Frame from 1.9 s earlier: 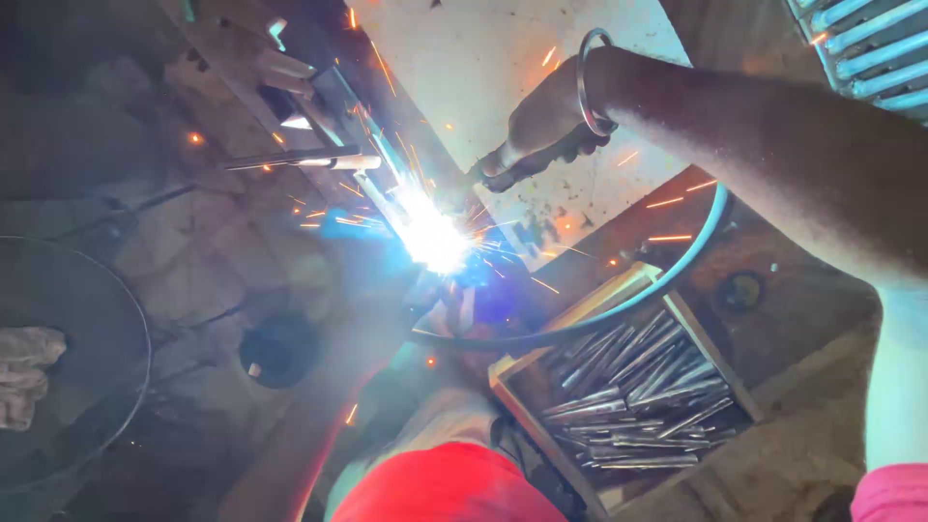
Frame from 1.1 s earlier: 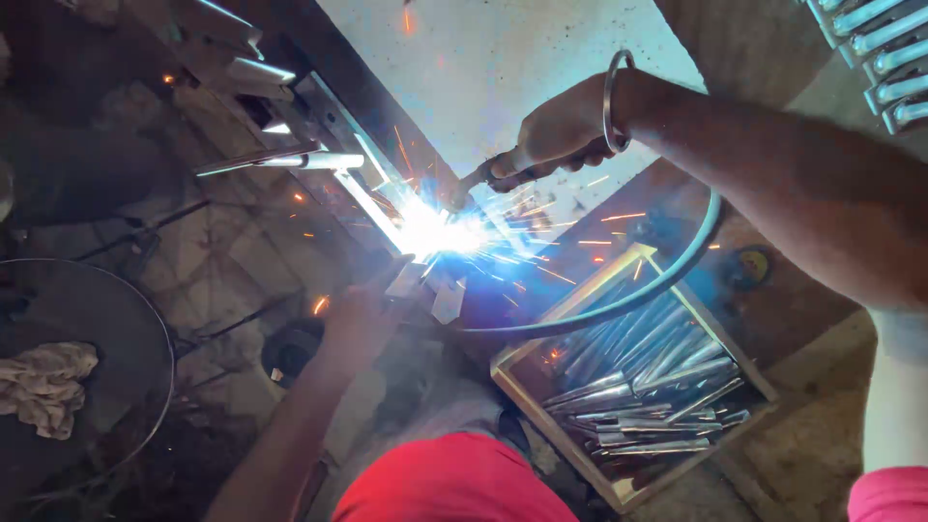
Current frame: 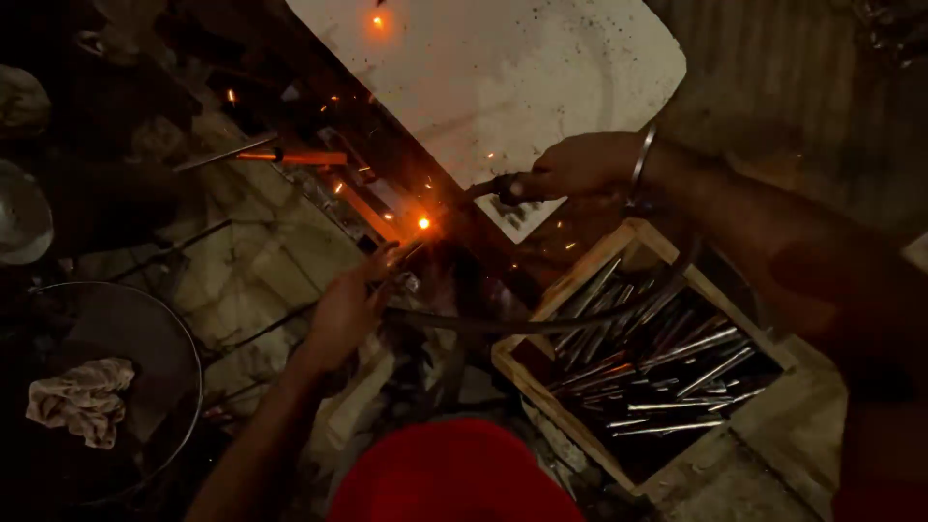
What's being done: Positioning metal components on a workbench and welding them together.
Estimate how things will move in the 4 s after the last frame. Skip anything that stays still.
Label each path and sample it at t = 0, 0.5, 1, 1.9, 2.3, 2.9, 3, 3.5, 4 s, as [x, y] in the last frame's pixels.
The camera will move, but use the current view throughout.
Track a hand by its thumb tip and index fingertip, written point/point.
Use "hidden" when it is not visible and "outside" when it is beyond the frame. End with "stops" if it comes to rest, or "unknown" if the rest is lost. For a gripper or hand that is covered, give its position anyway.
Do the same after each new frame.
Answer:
welding torch with red handle and cable: [519, 186] [528, 209] [529, 225] [529, 248] [530, 254] [528, 264] stops
right hand: [513, 191]/[554, 201] [522, 218]/[548, 222] [529, 237]/[549, 231] [524, 262]/[548, 247] [526, 270]/[554, 259] [525, 281]/[555, 276] stops

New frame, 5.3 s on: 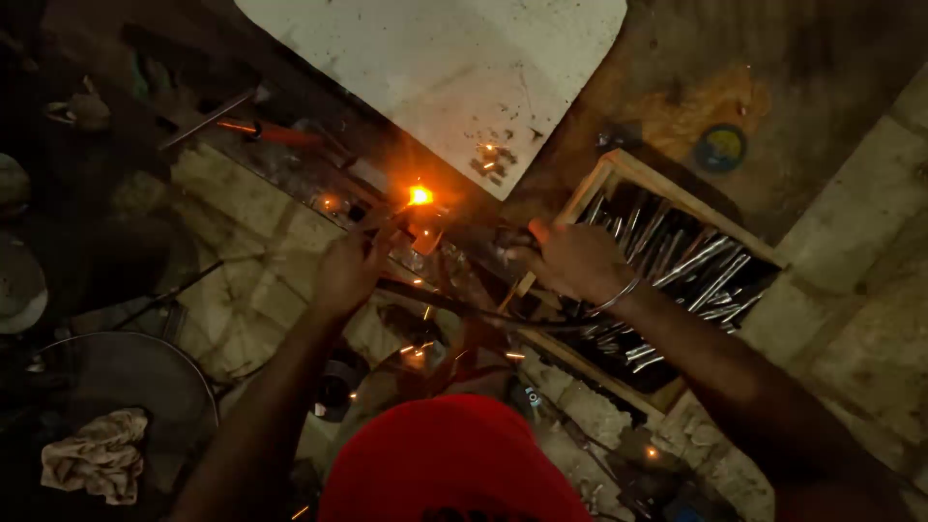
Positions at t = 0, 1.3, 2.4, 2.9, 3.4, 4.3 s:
welding torch with red handle and cable: [525, 239] [515, 237] [550, 199] [796, 332] [562, 471] [447, 309]
small dark welding glass: [377, 228] [372, 221] [372, 245] [353, 320] [363, 341] [414, 287]
left hand: [394, 233]/[391, 215] [390, 236]/[379, 208] [394, 249]/[380, 221] [368, 327]/[369, 306] [370, 356]/[377, 325] [435, 314]/[434, 283]
right hand: [514, 258]/[546, 236] [506, 254]/[538, 239] [553, 220]/[573, 201] [816, 385]/[736, 336] [549, 501]/[537, 470] [441, 337]/[460, 330]

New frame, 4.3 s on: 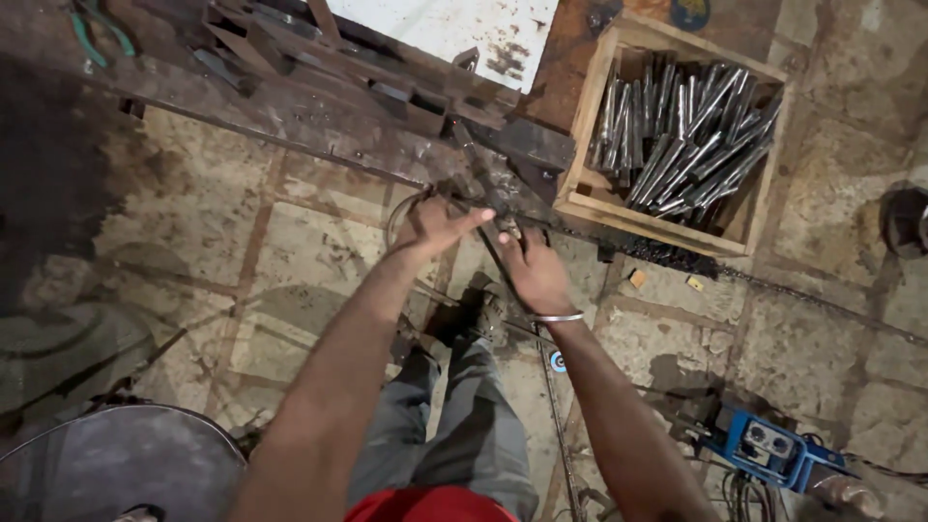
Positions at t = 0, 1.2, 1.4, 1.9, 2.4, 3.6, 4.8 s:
welding torch with red handle and cable: [500, 210] [499, 206] [499, 207] [505, 207] [503, 204] [504, 203] [580, 291]
small dark welding glass: [454, 206] [456, 201] [456, 201] [461, 201] [458, 199] [459, 199] [382, 301]
left hand: [490, 218]/[469, 203] [485, 208]/[471, 199] [484, 209]/[461, 215] [489, 208]/[446, 186] [491, 207]/[478, 196] [492, 210]/[458, 188] [389, 323]/[383, 306]
right hand: [506, 237]/[517, 233] [498, 227]/[512, 220] [497, 227]/[510, 231] [501, 227]/[514, 223] [503, 225]/[514, 234] [505, 222]/[517, 237] [578, 303]/[576, 292]

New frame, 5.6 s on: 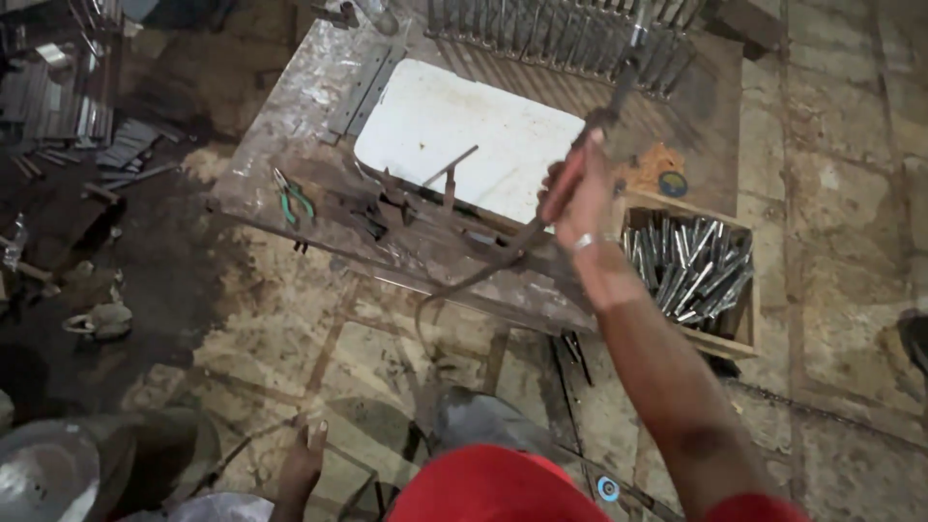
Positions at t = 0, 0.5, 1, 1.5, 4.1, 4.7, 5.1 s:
welding torch with red handle and cable: [594, 133] [469, 162] [487, 129] stops
right hand: [601, 136]/[575, 163] [462, 152]/[468, 161] [580, 157]/[604, 133] [608, 264]/[624, 266] [410, 184]/[422, 172] [412, 208]/[428, 204] [388, 160]/[400, 163]

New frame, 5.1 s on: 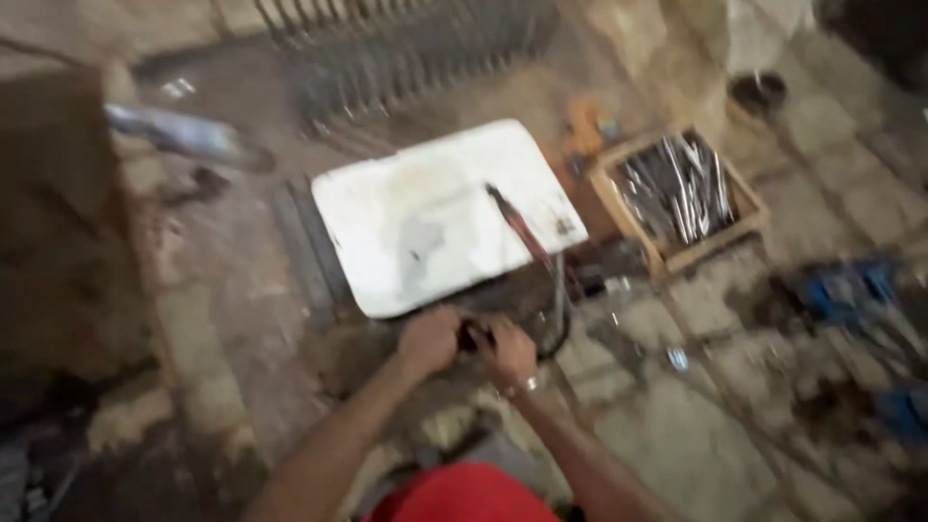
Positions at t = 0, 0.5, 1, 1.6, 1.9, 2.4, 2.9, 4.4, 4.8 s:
welding torch with red handle and cable: [513, 219] [513, 219] [513, 219] [513, 219] [513, 219] [513, 219] [513, 219] [512, 225] [671, 290]
short dark metal channel piece: hidden [473, 324] [453, 363] [476, 401] [506, 390] [512, 328] [498, 325] hidden hidden
left hand: [461, 329]/[467, 324] [461, 329]/[465, 318] [464, 339]/[461, 324] [469, 341]/[465, 322] [467, 343]/[467, 323] [468, 343]/[468, 324] [467, 344]/[466, 329] [466, 347]/[449, 329] [476, 347]/[472, 320]
right hand: [475, 330]/[478, 320] [481, 338]/[480, 315] [444, 386]/[441, 375] [470, 409]/[476, 381] [510, 398]/[503, 366] [505, 329]/[528, 307] [477, 320]/[504, 311] [507, 238]/[517, 224] [662, 305]/[655, 295]

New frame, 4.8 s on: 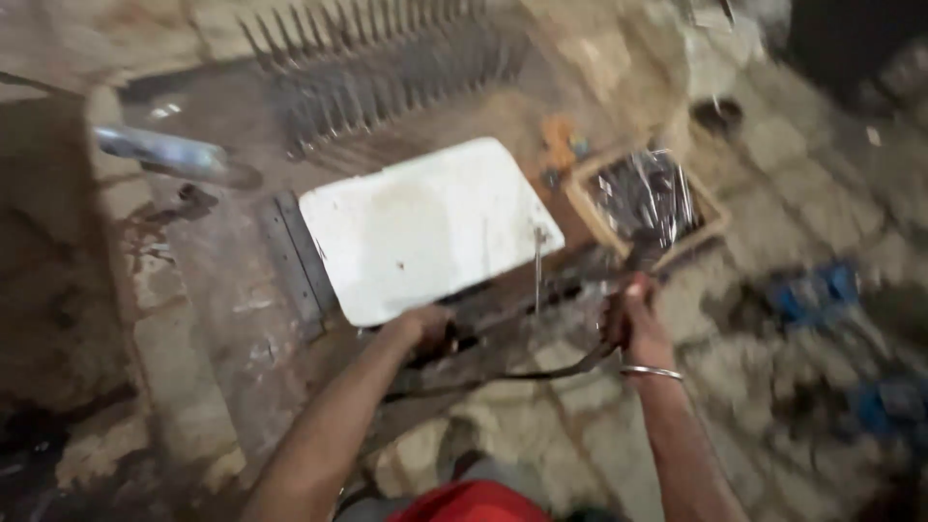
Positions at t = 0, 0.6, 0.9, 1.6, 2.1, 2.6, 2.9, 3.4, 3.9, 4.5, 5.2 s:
welding torch with red handle and cable: [635, 276] outside outside [392, 476] [391, 440] [396, 433] [397, 431] [397, 426] [392, 425] [392, 429] outside
left hand: [453, 347]/[449, 321] [455, 371]/[456, 344] [453, 366]/[457, 336] [448, 371]/[458, 347] [446, 367]/[454, 348] [450, 368]/[455, 348] [450, 367]/[457, 348] [454, 368]/[459, 351] [449, 373]/[459, 354] [449, 373]/[461, 351] [451, 366]/[456, 347]
right hand: [627, 288]/[621, 281] outside outside [378, 495]/[392, 496] [382, 452]/[393, 461] [391, 443]/[383, 452] [394, 440]/[383, 451] [390, 438]/[375, 448] [385, 435]/[372, 447] [382, 442]/[378, 451] outside

